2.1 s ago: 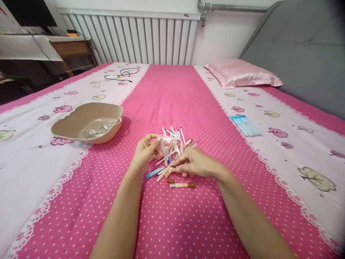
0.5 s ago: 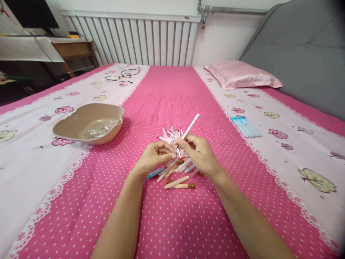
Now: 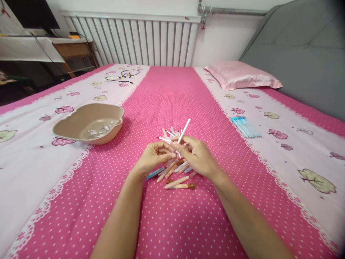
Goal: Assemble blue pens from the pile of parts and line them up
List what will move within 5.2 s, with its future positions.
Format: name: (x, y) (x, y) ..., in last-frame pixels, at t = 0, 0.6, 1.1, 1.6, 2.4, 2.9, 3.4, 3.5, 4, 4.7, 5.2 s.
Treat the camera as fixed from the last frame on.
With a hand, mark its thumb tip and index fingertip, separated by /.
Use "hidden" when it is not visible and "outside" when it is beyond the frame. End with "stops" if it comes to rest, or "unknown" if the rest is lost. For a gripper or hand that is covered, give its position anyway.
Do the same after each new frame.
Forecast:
blue pen top with clip: (155, 173) (155, 173) (156, 179) (173, 149) (186, 135) (209, 121) (197, 125) (196, 126) (195, 126) (193, 126) (187, 130)
white pen refill: (183, 132) (163, 134) (157, 131) (157, 130) (165, 133) (165, 133) (168, 134) (172, 138) (182, 143) stops
translucent pale pink pen barrel: (175, 152) (163, 150) (159, 145) (159, 145) (165, 148) (167, 148) (170, 148) (173, 151) (177, 157) stops
left hand: (178, 156)/(174, 154) (167, 141)/(163, 142) (162, 137)/(158, 138) (161, 136)/(158, 138) (166, 140)/(166, 141) (168, 142)/(167, 141) (172, 148)/(171, 142) (174, 150)/(175, 146) (181, 159)/(183, 156) stops
right hand: (175, 144)/(171, 142) (174, 148)/(170, 147) (158, 178)/(154, 180) (171, 150)/(170, 149) (182, 138)/(184, 136) (203, 125)/(204, 122) (192, 130)/(193, 128) (191, 131)/(191, 129) (190, 131)/(190, 129) (189, 132)/(187, 129) (184, 137)/(184, 134)

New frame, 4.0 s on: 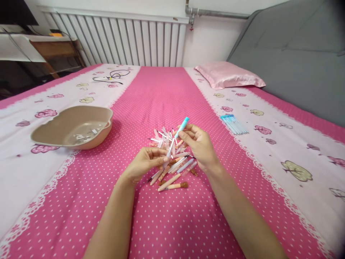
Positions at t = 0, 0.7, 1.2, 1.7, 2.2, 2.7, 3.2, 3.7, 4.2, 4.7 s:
blue pen top with clip: (183, 127) (181, 127) (176, 132) (172, 137) (172, 138) (171, 140) (172, 141) (170, 142) (166, 140) (169, 142)
right hand: (179, 132)/(179, 129) (178, 133)/(176, 130) (173, 138)/(173, 135) (170, 143)/(169, 139) (170, 144)/(168, 140) (167, 150)/(168, 144) (166, 150)/(167, 144) (168, 150)/(165, 139) (166, 150)/(165, 141) (167, 155)/(162, 143)

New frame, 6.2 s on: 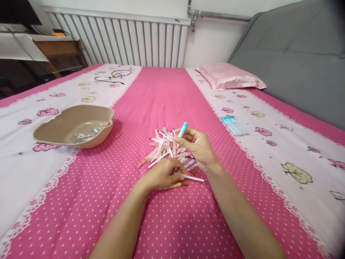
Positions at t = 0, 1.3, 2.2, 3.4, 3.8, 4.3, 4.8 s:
blue pen top with clip: (182, 131) (177, 136) (173, 138) (170, 138) (173, 142) (172, 140) (170, 141)
translucent pale pink pen barrel: (177, 173) (170, 155) (169, 158) (168, 158) (169, 162) (169, 159) (168, 157)
left hand: (187, 180)/(186, 179) (171, 154)/(174, 153) (170, 153)/(176, 146) (170, 154)/(176, 151) (171, 157)/(174, 163) (172, 157)/(179, 157) (176, 161)/(166, 155)
right hand: (176, 140)/(176, 132) (173, 145)/(170, 136) (170, 145)/(166, 132) (167, 150)/(167, 138) (164, 158)/(164, 138) (168, 153)/(164, 139) (164, 152)/(163, 142)

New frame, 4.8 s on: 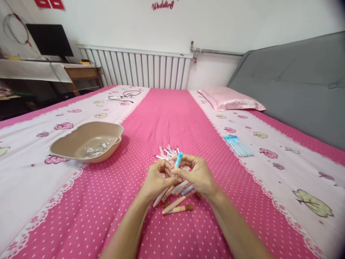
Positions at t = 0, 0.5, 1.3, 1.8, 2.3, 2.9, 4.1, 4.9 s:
blue pen top with clip: (178, 160) (184, 153) (183, 192) (180, 187) (177, 183) (179, 178) (189, 153) (184, 158)
white pen refill: hidden (181, 174) (164, 157) (171, 152) (176, 158) (168, 154) (179, 163) (179, 165)
translucent pale pink pen barrel: (175, 176) (184, 191) (170, 171) (171, 165) (173, 169) (166, 170) (172, 171) (174, 171)
left hand: (183, 181)/(173, 174) (189, 180)/(192, 184) (170, 162)/(171, 158) (177, 167)/(178, 161) (181, 171)/(184, 168) (174, 165)/(170, 162) (180, 171)/(181, 169) (180, 172)/(179, 171)
right hand: (172, 171)/(171, 161) (178, 162)/(177, 155) (169, 182)/(169, 179) (169, 178)/(168, 174) (182, 160)/(176, 147) (174, 181)/(180, 170) (188, 155)/(188, 141) (182, 159)/(183, 146)

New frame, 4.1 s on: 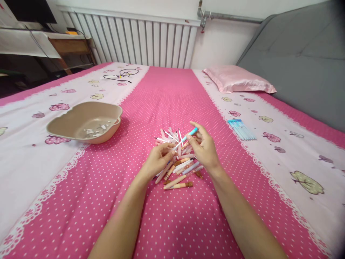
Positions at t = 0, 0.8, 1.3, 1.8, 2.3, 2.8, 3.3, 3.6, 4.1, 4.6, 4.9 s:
blue pen top with clip: (191, 134) (185, 138) (186, 138) (185, 142) (185, 139) (185, 139) (187, 136) (189, 135) (191, 135) (208, 127) (202, 133)
white pen refill: (180, 144) (179, 145) hidden hidden hidden hidden hidden hidden (180, 145) (192, 141) (201, 152)
left hand: (180, 152)/(180, 150) (180, 152)/(178, 151) (181, 152)/(183, 155) (183, 158)/(177, 156) (180, 151)/(182, 156) (183, 155)/(177, 156) (183, 153)/(182, 154) (181, 153)/(181, 154) (180, 153)/(178, 153) (176, 156)/(175, 153) (175, 158)/(175, 152)
right hand: (189, 136)/(190, 122) (183, 140)/(184, 127) (181, 145)/(179, 137) (175, 150)/(180, 147) (181, 146)/(177, 141) (177, 146)/(180, 148) (180, 141)/(183, 145) (182, 139)/(184, 143) (183, 138)/(182, 141) (199, 127)/(198, 133) (193, 135)/(197, 141)

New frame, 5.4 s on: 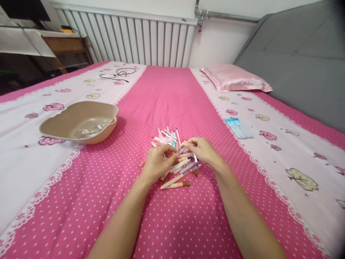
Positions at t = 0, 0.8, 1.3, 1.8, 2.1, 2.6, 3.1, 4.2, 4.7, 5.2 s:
blue pen top with clip: (174, 145) (174, 145) (174, 145) (174, 145) (174, 145) (174, 145) hidden (177, 145) (181, 138) (189, 129)
white pen refill: (195, 158) (196, 157) (194, 143) (196, 142) (199, 135) (198, 137) (178, 137) (152, 128) (171, 133) (182, 138)
light blue pen barrel: (188, 167) (191, 166) (192, 166) (180, 154) (182, 161) (181, 160) (173, 152) (153, 144) (167, 145) (175, 147)
left hand: (177, 155)/(178, 155) (185, 176)/(183, 173) (182, 168)/(186, 166) (183, 152)/(180, 149) (189, 159)/(189, 157) (190, 158)/(191, 158) (178, 147)/(180, 145) (157, 136)/(157, 135) (174, 144)/(174, 142) (181, 150)/(182, 149)
right hand: (184, 144)/(185, 149) (187, 140)/(186, 143) (197, 129)/(194, 127) (200, 127)/(198, 125) (214, 122)/(211, 117) (209, 123)/(204, 116) (183, 135)/(176, 126) (176, 155)/(176, 154) (179, 144)/(177, 139) (187, 132)/(183, 129)

